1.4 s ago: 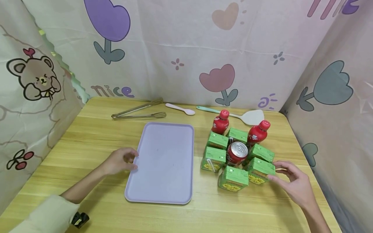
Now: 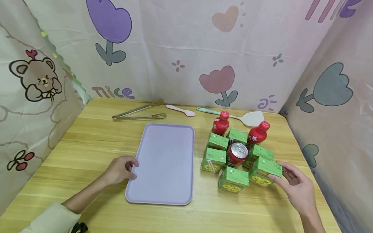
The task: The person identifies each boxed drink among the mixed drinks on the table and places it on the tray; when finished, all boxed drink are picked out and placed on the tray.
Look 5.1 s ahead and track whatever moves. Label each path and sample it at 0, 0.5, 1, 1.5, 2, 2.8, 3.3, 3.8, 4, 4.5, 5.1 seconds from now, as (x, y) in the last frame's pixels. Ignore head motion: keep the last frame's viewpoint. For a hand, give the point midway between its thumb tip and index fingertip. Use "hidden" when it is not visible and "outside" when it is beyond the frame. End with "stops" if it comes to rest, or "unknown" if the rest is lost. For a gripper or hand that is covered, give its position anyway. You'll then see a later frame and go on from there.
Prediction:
green drink carton: (265, 172) (270, 160) (250, 142) (208, 135) (174, 133) (155, 126) stops
right hand: (273, 171) (281, 158) (260, 138) (214, 129) (176, 126) (153, 119) (152, 118) (151, 117) (152, 117) (154, 118) (180, 140)

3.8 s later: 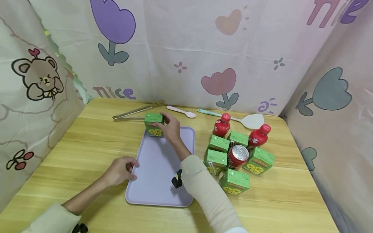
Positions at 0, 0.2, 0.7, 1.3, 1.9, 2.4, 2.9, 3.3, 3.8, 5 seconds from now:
green drink carton: (235, 183) (235, 183) (235, 183) (235, 183) (235, 183) (235, 183) (235, 182) (235, 183) (235, 184) (197, 167)
right hand: (152, 118) (153, 118) (156, 119) (182, 141) (223, 166) (236, 178) (235, 182) (234, 181) (234, 182) (192, 163)

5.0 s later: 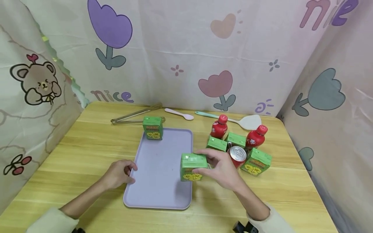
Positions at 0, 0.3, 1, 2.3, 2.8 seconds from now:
green drink carton: (193, 168) (182, 158) (169, 140) (150, 140) (150, 140)
right hand: (190, 164) (178, 153) (164, 133) (143, 135) (143, 134)

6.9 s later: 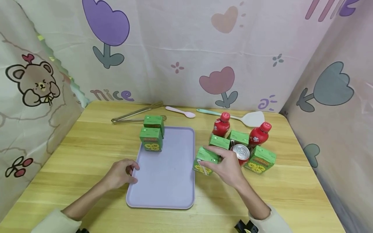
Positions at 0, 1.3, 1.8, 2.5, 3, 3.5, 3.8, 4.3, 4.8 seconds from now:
green drink carton with straw: (206, 161) (159, 154) (148, 155) stops
right hand: (198, 156) (147, 150) (136, 152) (134, 150) (135, 152) (138, 152) (152, 152) (185, 142) (208, 140)

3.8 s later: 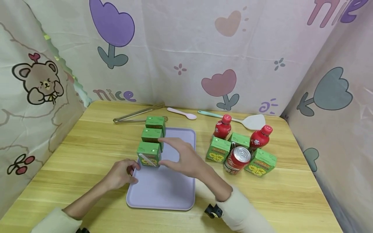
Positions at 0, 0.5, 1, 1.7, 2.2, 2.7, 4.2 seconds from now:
green drink carton: (219, 150) (219, 150) (219, 150) (217, 149) (215, 148) (211, 148) (180, 131)
right hand: (154, 152) (187, 143) (209, 141) (211, 145) (210, 142) (206, 140) (172, 125)

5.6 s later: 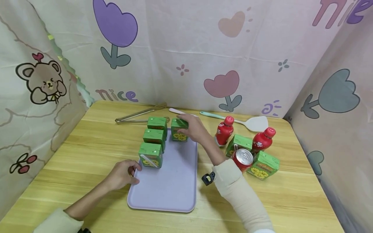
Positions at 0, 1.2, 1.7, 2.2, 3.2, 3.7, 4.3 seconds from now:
green drink carton: (264, 166) (264, 166) (264, 166) (267, 165) (271, 166) (267, 174) (241, 175)
right hand: (173, 124) (235, 144) (265, 157) (264, 162) (270, 165) (265, 174) (237, 174)

